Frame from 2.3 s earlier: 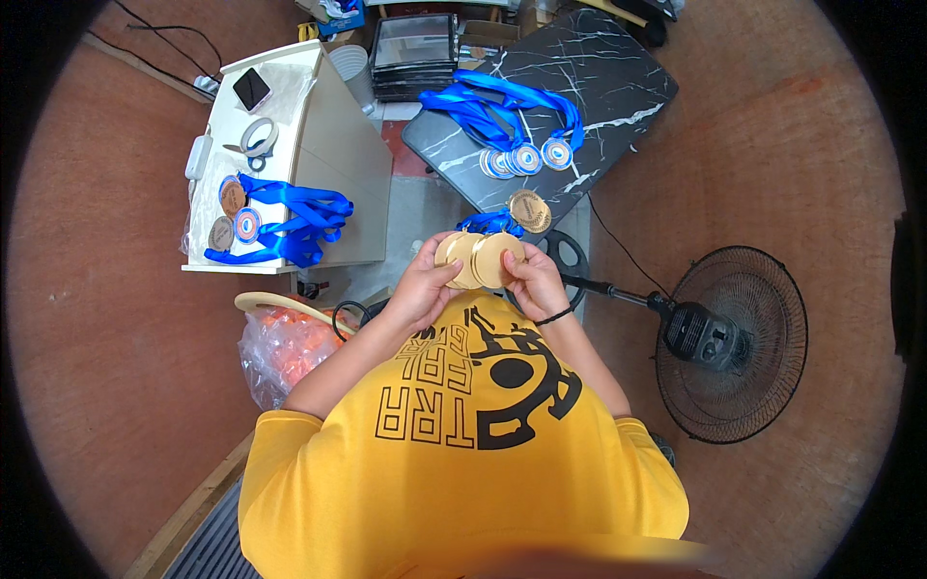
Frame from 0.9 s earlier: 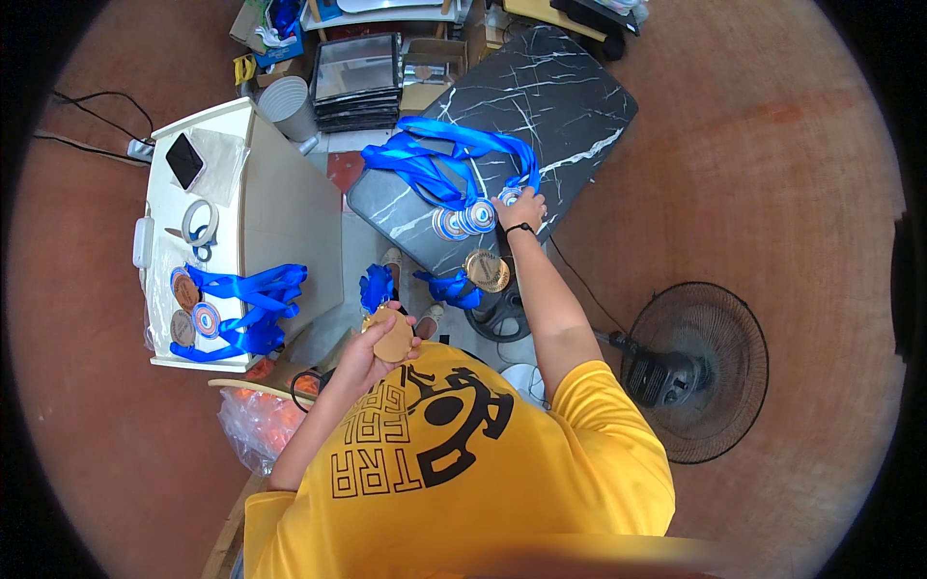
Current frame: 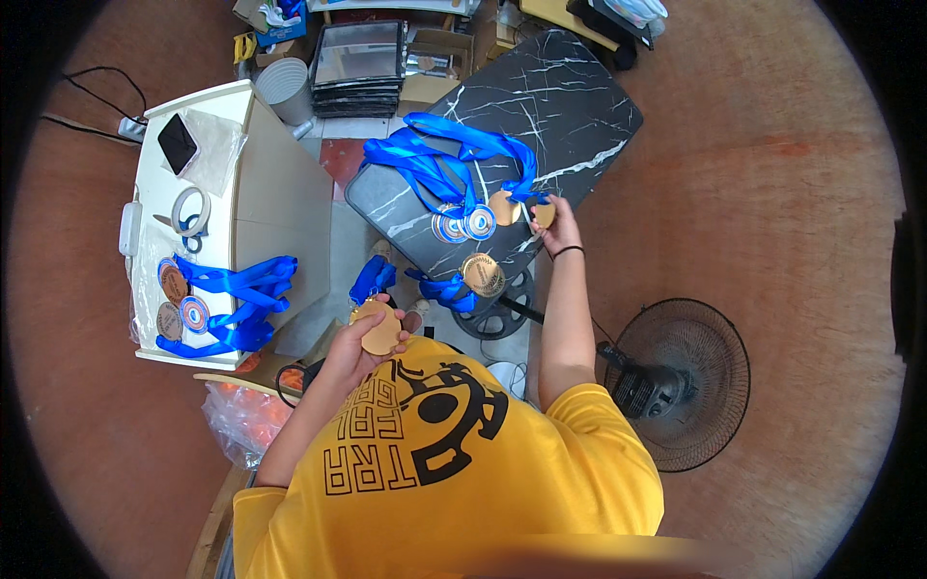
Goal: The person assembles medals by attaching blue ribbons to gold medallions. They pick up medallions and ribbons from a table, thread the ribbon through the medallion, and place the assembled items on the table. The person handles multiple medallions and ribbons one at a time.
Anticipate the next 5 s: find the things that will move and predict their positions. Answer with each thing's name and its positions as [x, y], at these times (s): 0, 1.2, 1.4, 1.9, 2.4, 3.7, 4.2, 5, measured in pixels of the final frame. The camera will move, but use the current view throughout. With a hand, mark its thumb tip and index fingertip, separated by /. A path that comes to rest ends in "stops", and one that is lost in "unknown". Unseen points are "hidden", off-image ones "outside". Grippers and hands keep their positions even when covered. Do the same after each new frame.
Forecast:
stack of gold medals with blue ribbons: [378, 329] [382, 328] [381, 329] [377, 331] [388, 325] [325, 339] [330, 323] [347, 334]
pair of gold medals with blue ribbons: [539, 213] [506, 201] [503, 200] [542, 186] [519, 214] [352, 402] [350, 389] [386, 280]
left hand: [379, 311]/[388, 298] [386, 312]/[390, 296] [386, 313]/[390, 299] [381, 314]/[389, 301] [388, 308]/[398, 290] [369, 343]/[316, 294] [372, 333]/[325, 283] [286, 314]/[347, 304]
right hand: [550, 195]/[542, 199] [493, 203]/[520, 195] [489, 204]/[518, 194] [549, 167]/[538, 178] [544, 189]/[499, 182] [366, 311]/[360, 287] [368, 340]/[371, 290] [400, 231]/[396, 212]

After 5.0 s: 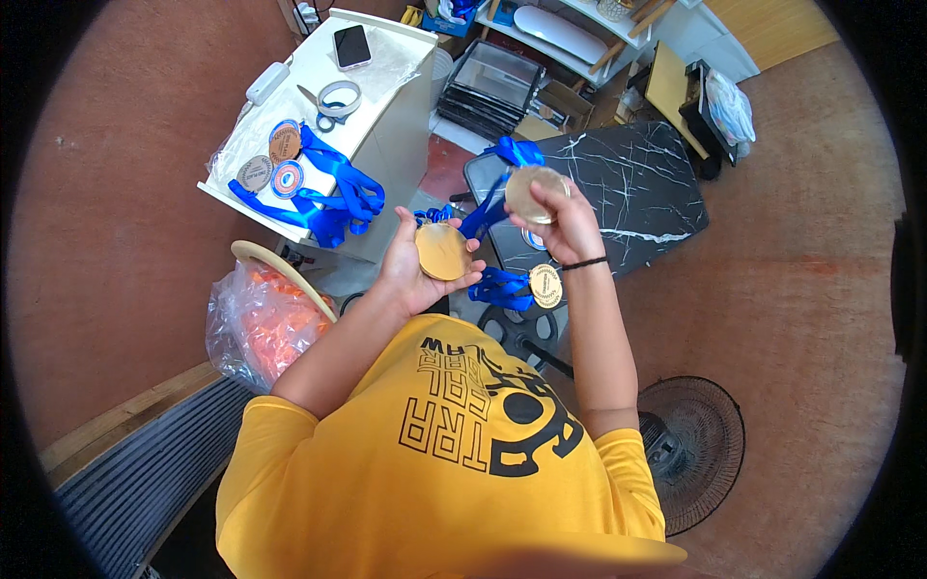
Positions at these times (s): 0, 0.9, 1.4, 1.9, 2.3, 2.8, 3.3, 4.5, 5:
stack of gold medals with blue ribbons: [442, 250] [451, 259] [447, 257] [451, 255] [451, 260] [449, 264] stops
pair of gold medals with blue ribbons: [535, 194] [455, 255] hidden hidden hidden hidden hidden hidden hidden
gold medal with blue ribbon: [563, 246] [563, 246] [558, 245] [583, 241] [590, 236] [554, 238] [551, 235] [582, 240] [579, 241]
left hand: [399, 206]/[457, 225] [457, 236]/[467, 230] [453, 239]/[458, 236] [457, 238]/[461, 236] [458, 242]/[463, 239] [455, 247]/[460, 243] [454, 246]/[460, 243] [457, 259]/[462, 249] [457, 261]/[463, 251]
right hand: [536, 185]/[532, 176] [475, 250]/[475, 238] [543, 259]/[572, 238] [606, 240]/[576, 227] [600, 234]/[592, 227] [548, 243]/[566, 231] [541, 242]/[565, 226] [601, 233]/[579, 223] [598, 239]/[583, 227]

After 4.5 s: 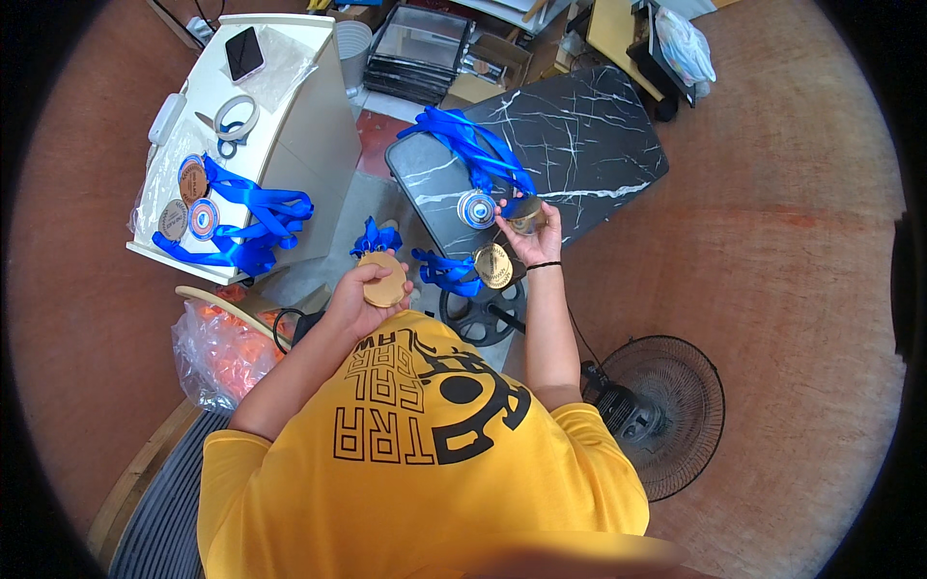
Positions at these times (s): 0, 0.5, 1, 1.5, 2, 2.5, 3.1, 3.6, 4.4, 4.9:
stack of gold medals with blue ribbons: [381, 279] [382, 280] [380, 282] [377, 282] [377, 282] [380, 283] [382, 283] [424, 266] [416, 298] [377, 271]
gold medal with blue ribbon: [524, 216] [521, 216] [519, 216] [520, 222] [515, 216] [519, 218] [522, 220] [483, 257] [485, 296] [600, 233]
left hand: [386, 268]/[391, 252] [386, 270]/[392, 254] [384, 276]/[389, 255] [381, 273]/[388, 255] [381, 274]/[389, 255] [383, 276]/[391, 257] [387, 277]/[394, 257] [472, 291]/[447, 236] [459, 313]/[445, 265] [403, 270]/[397, 247]
right hand: [545, 204]/[521, 195] [543, 211]/[525, 198] [537, 211]/[523, 197] [543, 202]/[524, 202] [531, 200]/[524, 198] [538, 197]/[527, 201] [542, 200]/[531, 201] [510, 230]/[487, 214] [512, 261]/[479, 245] [630, 225]/[617, 212]

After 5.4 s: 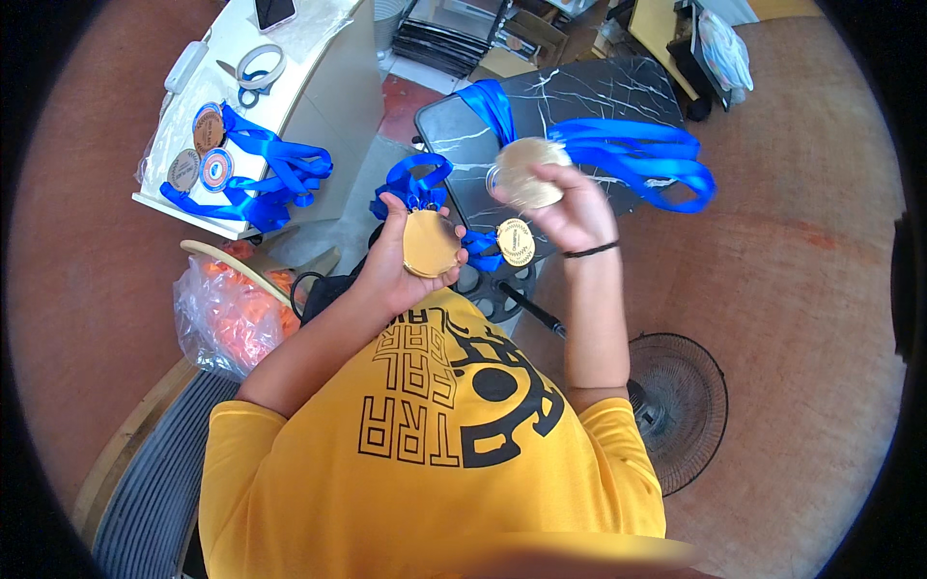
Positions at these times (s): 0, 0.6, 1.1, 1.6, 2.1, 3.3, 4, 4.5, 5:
stack of gold medals with blue ribbons: [429, 243] [417, 241] [350, 224] [349, 228] [364, 227] [372, 222] [397, 226] stops
gold medal with blue ribbon: [530, 172] [423, 235] hidden hidden hidden hidden hidden hidden hidden
gold medal with blue ribbon: [510, 184] [510, 184] [501, 176] [501, 176] [508, 187] [505, 179] [419, 200] hidden hidden
left hand: [383, 193]/[447, 209] [430, 224]/[441, 211] [327, 208]/[353, 185] [303, 213]/[358, 189] [318, 205]/[373, 191] [366, 225]/[382, 186] [373, 192]/[424, 194] [361, 198]/[412, 199] [341, 207]/[413, 201]
right hand: [538, 162]/[523, 146] [435, 235]/[446, 209] [486, 184]/[519, 167] [486, 183]/[517, 164] [532, 171]/[542, 175] [489, 185]/[519, 171] [408, 218]/[440, 183] [492, 170]/[518, 165] [487, 187]/[515, 168]

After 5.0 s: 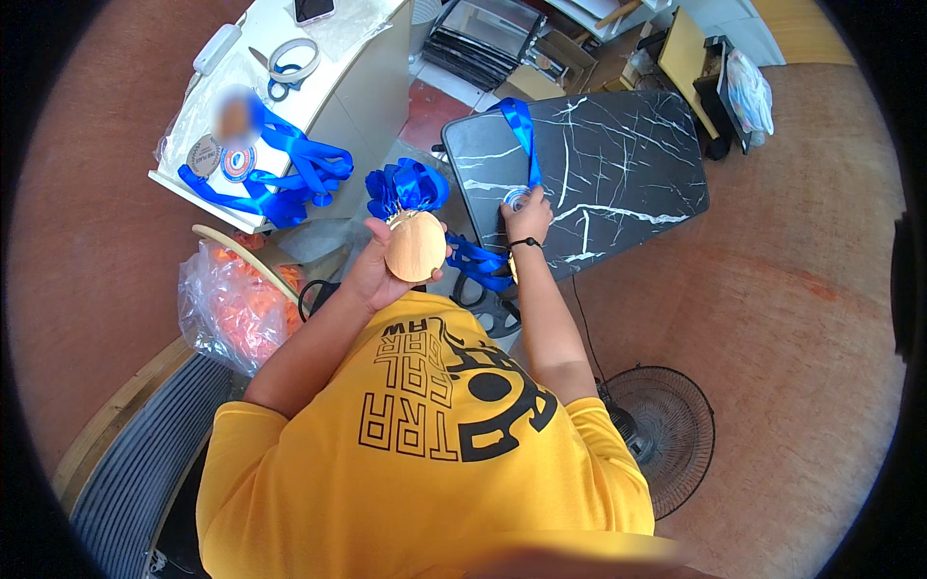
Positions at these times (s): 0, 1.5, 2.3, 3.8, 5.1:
stack of gold medals with blue ribbons: [414, 246] [392, 254] [405, 269] [500, 251] [484, 433]
bunch of engraved gold medals with blue ribbons: [514, 268] [549, 275] [544, 276] [508, 293] outside
left hand: [363, 216]/[434, 218] [386, 258]/[393, 227] [399, 276]/[415, 241] [534, 309]/[532, 315] [485, 431]/[488, 436]
right hand: [505, 208]/[534, 192] [499, 266]/[522, 255] [501, 255]/[537, 242] [499, 251]/[518, 252] [419, 550]/[426, 545]

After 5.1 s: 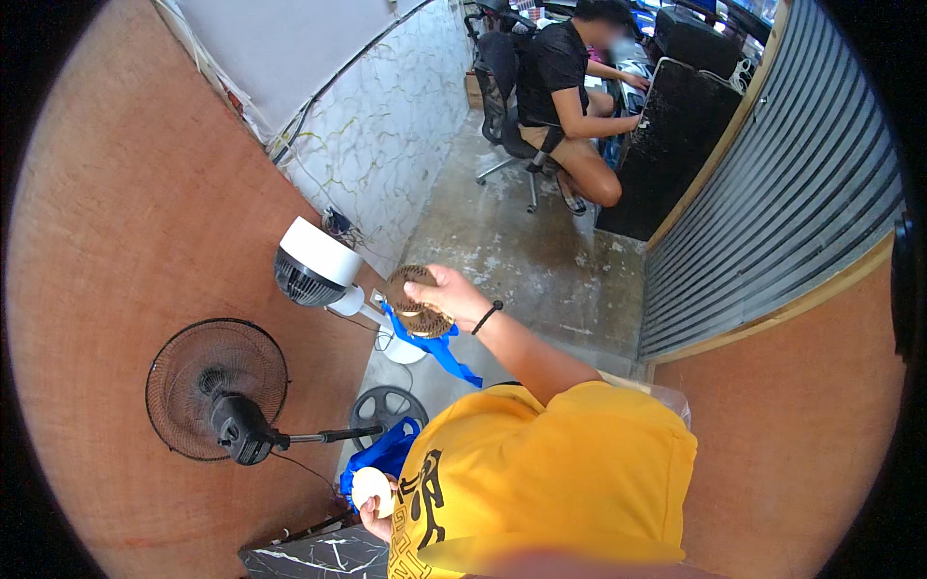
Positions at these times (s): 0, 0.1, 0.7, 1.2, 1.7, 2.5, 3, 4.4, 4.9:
stack of gold medals with blue ribbons: [372, 491] [369, 484] [379, 479] [383, 479] [386, 471] [389, 466] [393, 472] [347, 483] [344, 478]
bunch of engraved gold medals with blue ribbons: [419, 300] [421, 266] [422, 231] [413, 216] [404, 344] [395, 332] [403, 320] [401, 333] [402, 362]
left hand: [373, 503]/[367, 479] [364, 495]/[358, 473] [375, 488]/[364, 468] [377, 487]/[369, 468] [379, 481]/[369, 460] [382, 476]/[373, 457] [391, 483]/[377, 458] [313, 510]/[329, 472] [312, 500]/[322, 463]
right hand: [405, 286]/[398, 283] [416, 247]/[410, 247] [430, 227]/[420, 207] [419, 221]/[413, 200] [403, 318]/[362, 334] [408, 317]/[360, 336] [407, 298]/[363, 310] [407, 330]/[388, 334] [403, 349]/[388, 361]

